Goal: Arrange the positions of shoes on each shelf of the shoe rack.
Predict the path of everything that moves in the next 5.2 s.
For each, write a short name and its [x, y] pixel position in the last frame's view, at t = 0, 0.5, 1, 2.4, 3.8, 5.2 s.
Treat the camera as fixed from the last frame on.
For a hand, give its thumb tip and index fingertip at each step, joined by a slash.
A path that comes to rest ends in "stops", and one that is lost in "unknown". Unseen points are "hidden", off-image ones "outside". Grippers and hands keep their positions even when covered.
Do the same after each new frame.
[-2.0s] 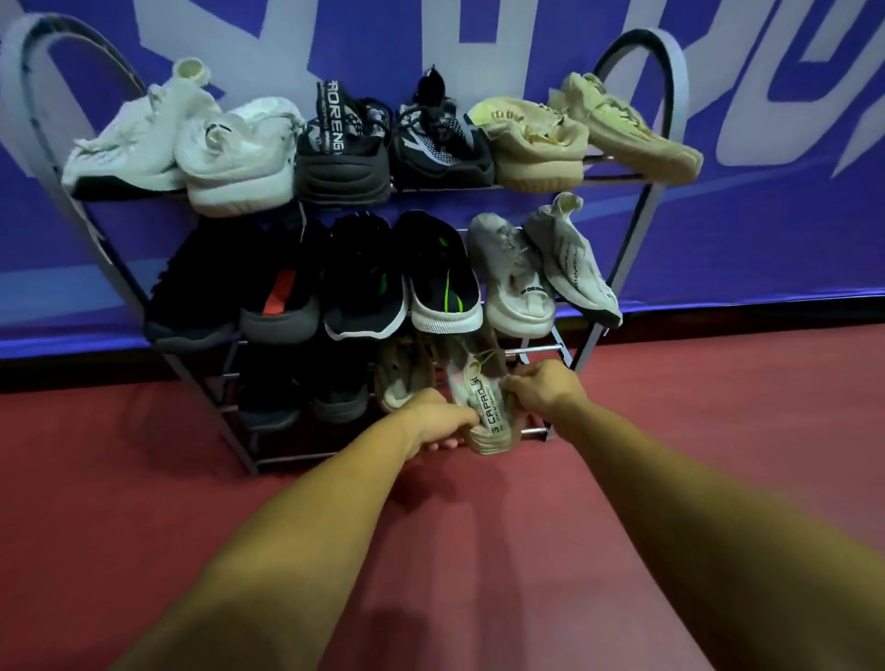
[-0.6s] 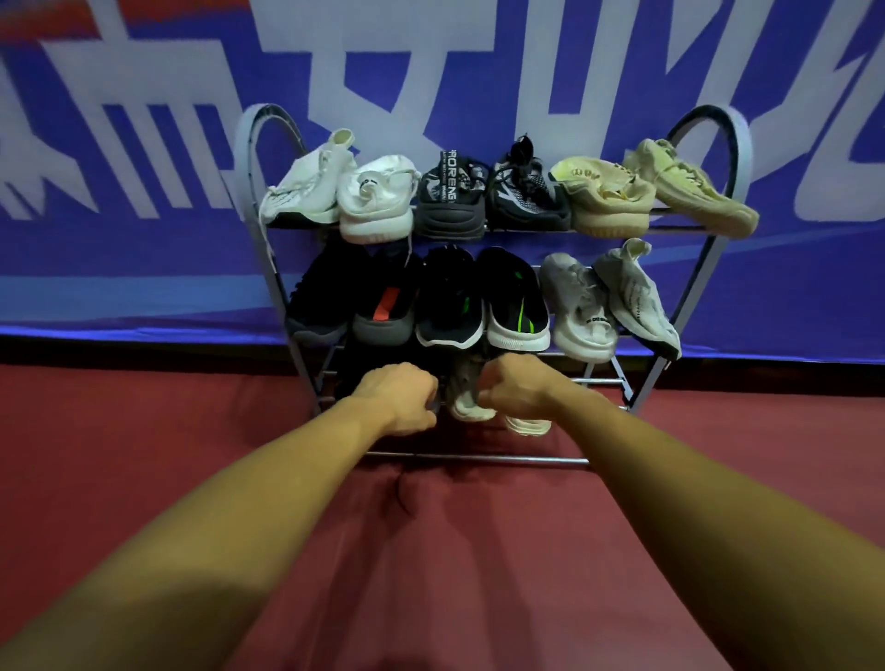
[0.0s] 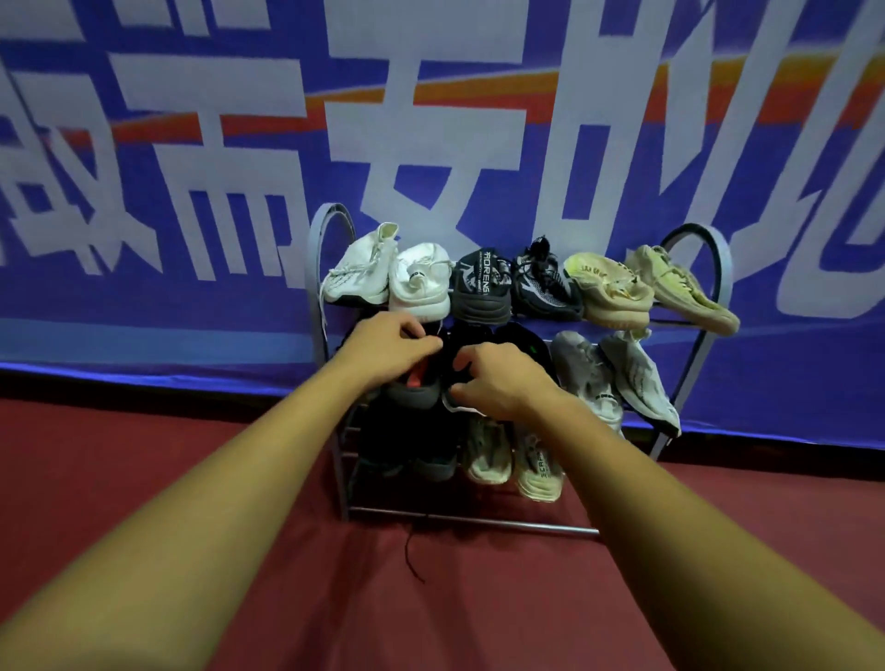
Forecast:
white lace-up sneaker: [420, 279] [421, 282] [420, 269] [437, 219] [454, 261] [417, 273]
left hand: [439, 342]/[425, 348] [429, 288]/[429, 313] [429, 291]/[432, 295] [351, 219]/[368, 238] [447, 264]/[447, 275] [433, 304]/[428, 320]
right hand: [454, 389]/[455, 371] [442, 357]/[447, 342] [439, 288]/[440, 298] [495, 224]/[475, 248] [484, 305]/[491, 309] [466, 351]/[480, 358]

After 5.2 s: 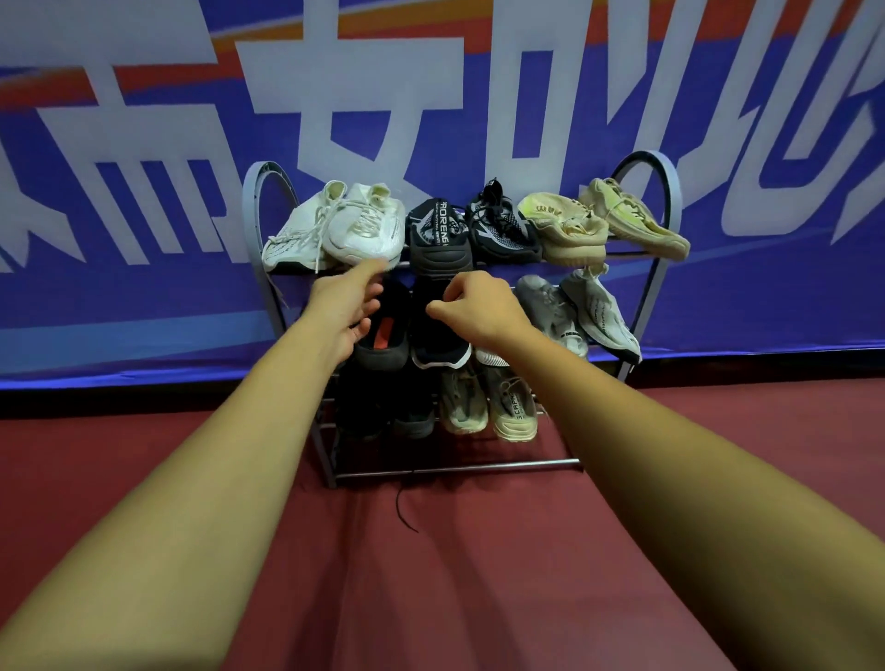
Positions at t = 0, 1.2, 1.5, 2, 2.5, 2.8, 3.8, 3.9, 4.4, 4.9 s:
black and gray patterned sneaker: [440, 237] [444, 231] [454, 229] [443, 231] [448, 233] [463, 242] [438, 228] [436, 228] [427, 225] [429, 225]
left hand: [388, 260]/[386, 277] [386, 223]/[395, 238] [369, 230]/[387, 251] [445, 223]/[428, 244] [431, 222]/[435, 239] [452, 194]/[481, 221] [424, 254]/[421, 254] stops
right hand: [429, 305]/[444, 311] [469, 256]/[495, 211] [483, 249]/[496, 199] [471, 259]/[484, 226] [534, 232]/[543, 251] [485, 259]/[490, 282] [458, 268]/[463, 274] [455, 266]/[459, 269] [458, 249]/[457, 255] [474, 257]/[472, 278]

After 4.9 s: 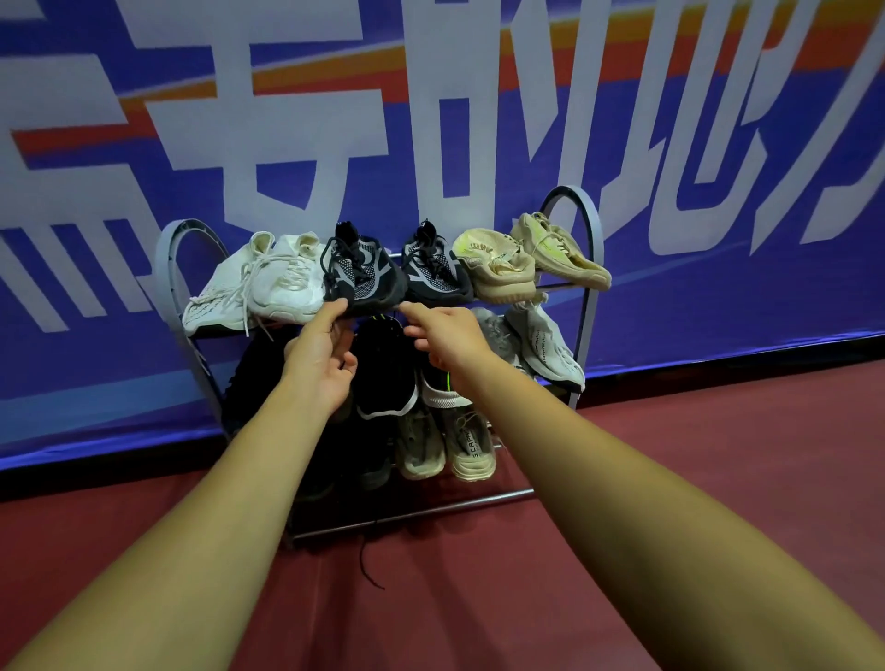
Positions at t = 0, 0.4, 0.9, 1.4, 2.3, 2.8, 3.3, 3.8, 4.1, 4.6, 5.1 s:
pale yellow knit sneaker: [495, 264] [495, 264] [495, 264] [514, 243] [496, 269] [491, 250] [473, 243] [467, 256] [481, 256] [509, 253] [499, 252]
left hand: [351, 301]/[347, 303] [379, 319]/[384, 327] [516, 279]/[505, 307] [528, 264]/[526, 274] [425, 296]/[438, 311] [445, 255]/[443, 271] [436, 238]/[427, 240] [469, 268]/[451, 251] [483, 261]/[468, 262] [499, 295]/[505, 291] [502, 297]/[497, 300]
right hand: [403, 304]/[404, 324] [442, 331]/[464, 351] [510, 286]/[519, 318] [536, 267]/[526, 288] [539, 241]/[514, 276] [525, 253]/[511, 270] [563, 268]/[554, 281] [539, 288]/[534, 307] [540, 286]/[549, 290] [537, 284]/[534, 293] [527, 282]/[521, 294]

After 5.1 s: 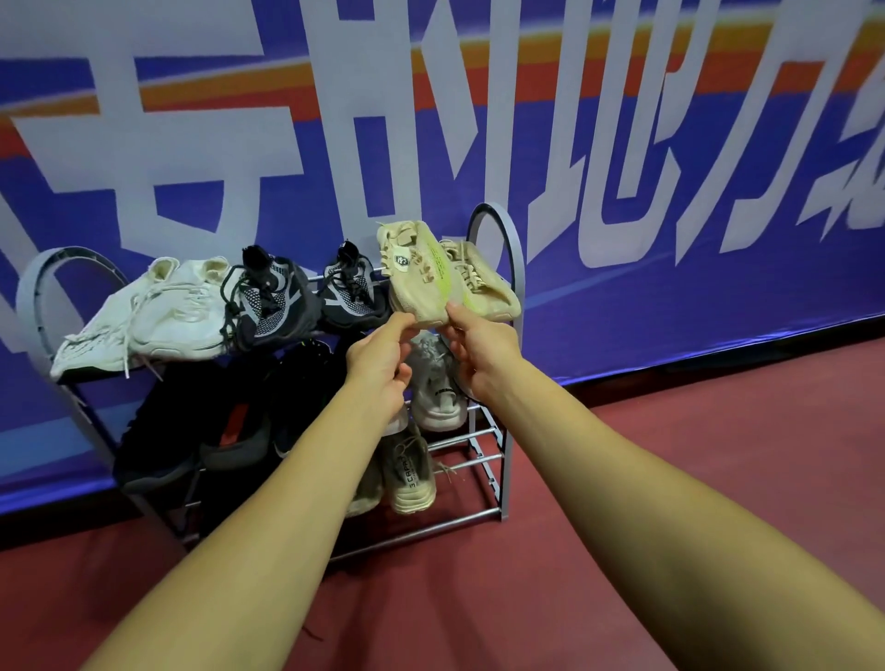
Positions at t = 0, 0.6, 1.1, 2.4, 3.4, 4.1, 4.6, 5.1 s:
black sneaker with red heel stripe: [236, 419] [236, 419] [233, 417] [184, 425] [270, 416] [243, 413] [221, 406] [225, 412]
left hand: [419, 321]/[415, 324] [335, 367]/[338, 371] [214, 455]/[217, 467] [118, 465]/[121, 486] [260, 409]/[248, 422] [230, 411]/[228, 422] [210, 433]/[198, 439] [217, 435]/[221, 452]
right hand: [445, 304]/[441, 317] [389, 353]/[389, 372] [240, 455]/[260, 477] [270, 419]/[284, 431] [330, 427]/[328, 422] [288, 433]/[288, 433] [234, 423]/[248, 416] [241, 433]/[247, 428]

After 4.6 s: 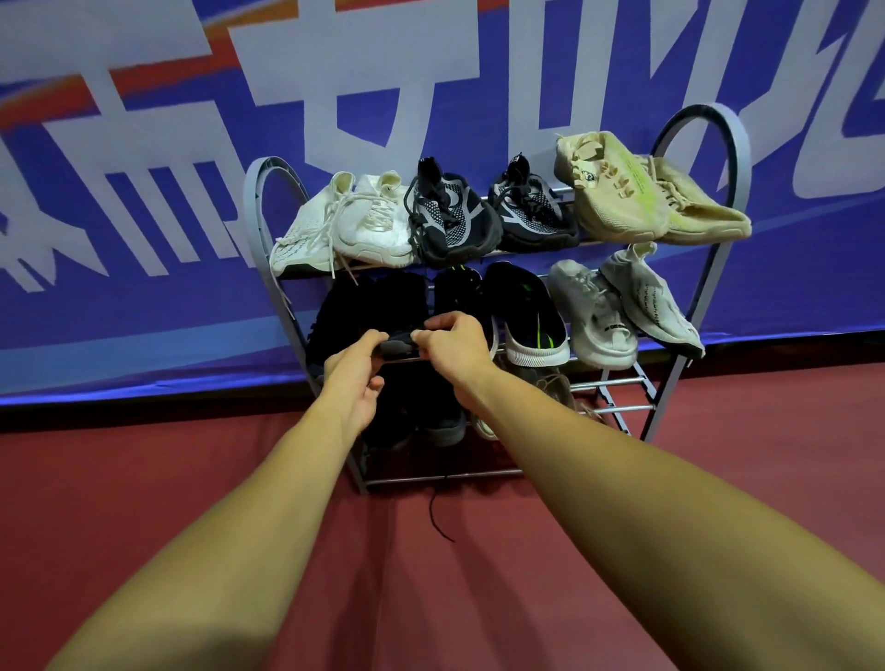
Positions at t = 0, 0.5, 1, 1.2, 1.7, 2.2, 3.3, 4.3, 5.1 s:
black sneaker with green accents and white sole: [526, 314] [526, 314] [526, 314] [526, 314] [537, 313] [536, 314] [511, 296] [485, 297] [522, 304]
left hand: [388, 339]/[380, 343] [393, 342]/[397, 358] [473, 367]/[452, 389] [508, 375]/[489, 383] [545, 336]/[521, 370] [531, 334]/[530, 349] [491, 319]/[484, 321] [466, 300]/[454, 312] [531, 304]/[505, 310]
right hand: [410, 333]/[422, 327] [414, 343]/[418, 340] [497, 359]/[504, 362] [547, 371]/[551, 371] [563, 361]/[574, 354] [561, 338]/[573, 340] [512, 297]/[518, 323] [532, 289]/[523, 314] [569, 341]/[578, 342]

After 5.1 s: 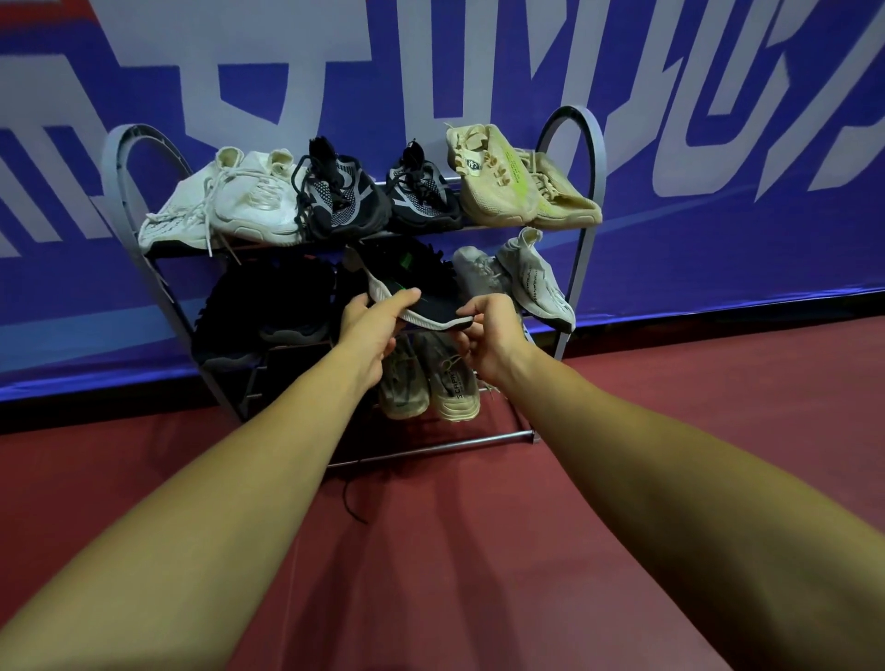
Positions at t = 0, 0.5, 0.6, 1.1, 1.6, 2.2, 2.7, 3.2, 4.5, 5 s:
black sneaker with green accents and white sole: [412, 284] [426, 284] [427, 284] [426, 287] [432, 293] [444, 298] [454, 285] stops
light gray sneaker: [480, 275] [480, 275] [480, 275] [480, 275] [480, 275] [480, 275] [501, 291] [502, 290] [463, 291] [450, 329]
left hand: [420, 283]/[401, 291] [431, 307]/[418, 313] [427, 305]/[416, 313] [413, 312]/[409, 309] [425, 328]/[410, 328] [459, 330]/[419, 332] [495, 329]/[488, 354] [483, 308]/[478, 337] [461, 285]/[448, 293] [410, 265]/[411, 292]
right hand: [456, 318]/[465, 320] [450, 318]/[456, 318] [446, 315]/[458, 320] [439, 325]/[441, 324] [442, 335]/[446, 344] [483, 336]/[499, 347] [507, 313]/[513, 339] [488, 318]/[490, 323] [483, 295]/[485, 305] [472, 305]/[487, 327]

